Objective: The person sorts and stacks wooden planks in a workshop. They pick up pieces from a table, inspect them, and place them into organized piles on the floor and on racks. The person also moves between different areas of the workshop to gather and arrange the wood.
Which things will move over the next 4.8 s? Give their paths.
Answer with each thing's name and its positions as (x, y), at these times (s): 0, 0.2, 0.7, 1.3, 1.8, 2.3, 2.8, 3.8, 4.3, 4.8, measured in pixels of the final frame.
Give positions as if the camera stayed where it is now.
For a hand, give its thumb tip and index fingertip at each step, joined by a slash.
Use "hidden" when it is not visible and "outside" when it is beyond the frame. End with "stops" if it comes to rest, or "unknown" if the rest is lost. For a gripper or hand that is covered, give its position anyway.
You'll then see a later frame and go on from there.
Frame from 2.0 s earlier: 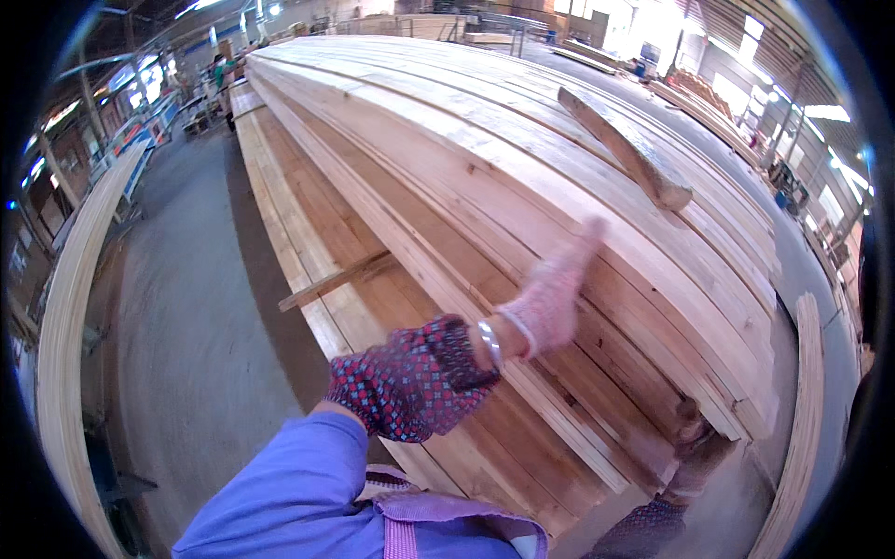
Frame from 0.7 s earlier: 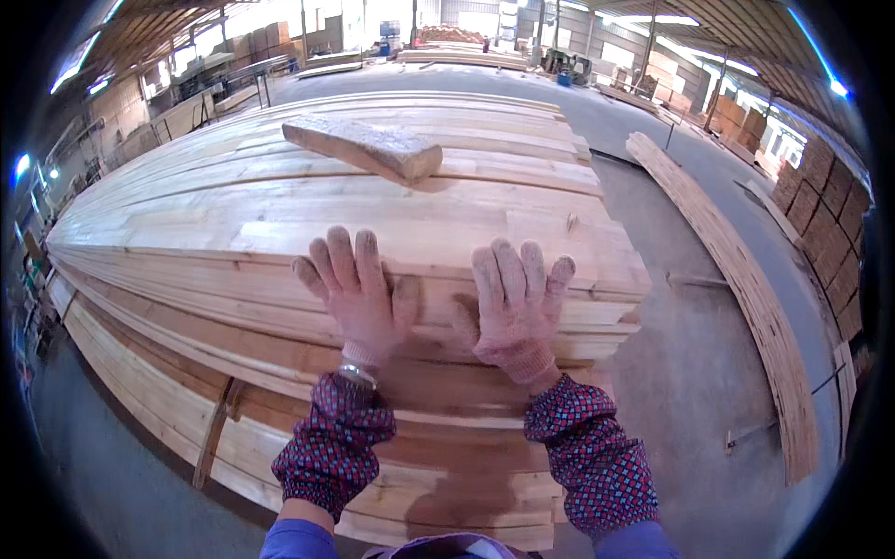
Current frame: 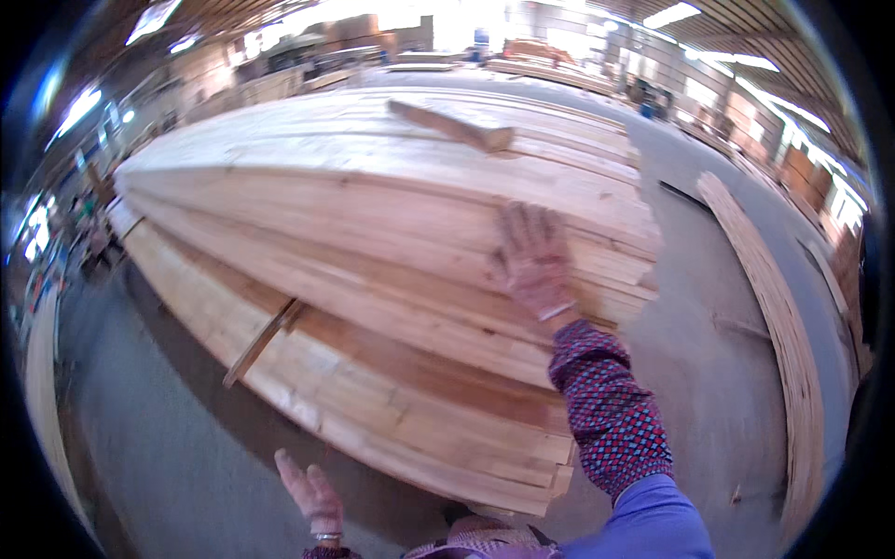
left hand: (312, 468)/(282, 453) outside outside unknown
right hand: (497, 254)/(502, 215) (481, 296)/(489, 261) outside outside unknown

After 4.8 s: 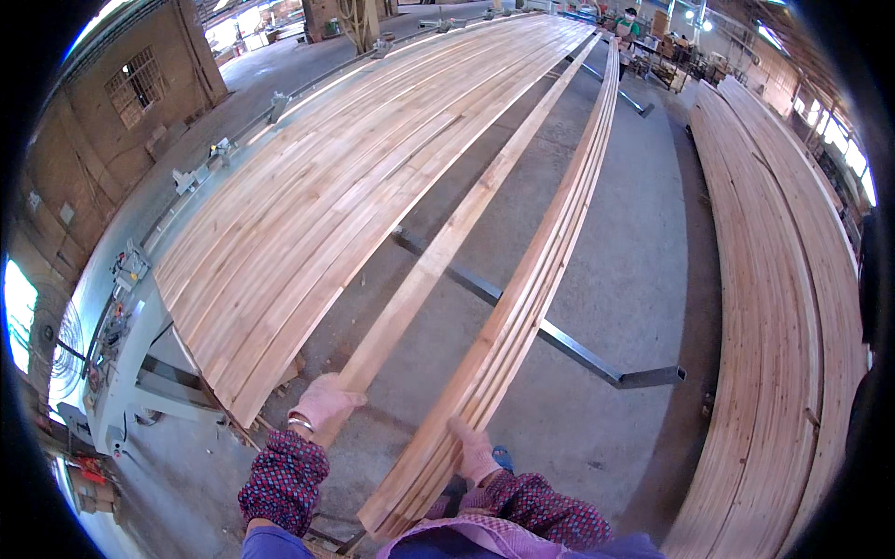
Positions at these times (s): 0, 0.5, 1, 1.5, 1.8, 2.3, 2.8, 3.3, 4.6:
bundle of long narrow wooden planks: (551, 249) (547, 265) (549, 265) (563, 266) (608, 295) (707, 341) (725, 361) (782, 371) (838, 370)
left hand: (366, 404)/(350, 396) (426, 433)/(408, 434) (419, 433)/(416, 424) (436, 423)/(444, 432) (512, 461)/(522, 464) (662, 511)/(658, 510) (687, 527)/(675, 511) (735, 531)/(729, 525) (830, 417)/(828, 419)
right hand: (455, 419)/(449, 422) (468, 424)/(462, 425) (461, 426)/(455, 427) (477, 426)/(470, 430) (547, 448)/(530, 446) (676, 480)/(639, 479) (682, 497)/(663, 487) (718, 543)/(698, 547) unknown

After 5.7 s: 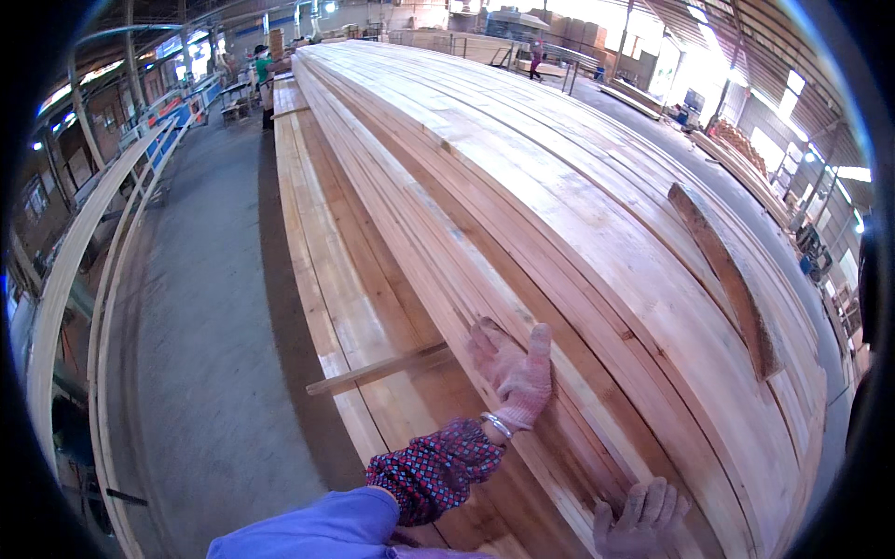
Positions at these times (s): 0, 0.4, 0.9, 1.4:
bundle of long narrow wooden planks: (413, 231) (411, 247) (408, 239) (383, 256)
left hand: (544, 327)/(482, 322) (569, 353)/(511, 318) (577, 411)/(570, 354) (384, 474)/(363, 442)
right hand: (601, 505)/(642, 478) (619, 496)/(657, 475) (605, 482)/(640, 476) (616, 477)/(645, 463)

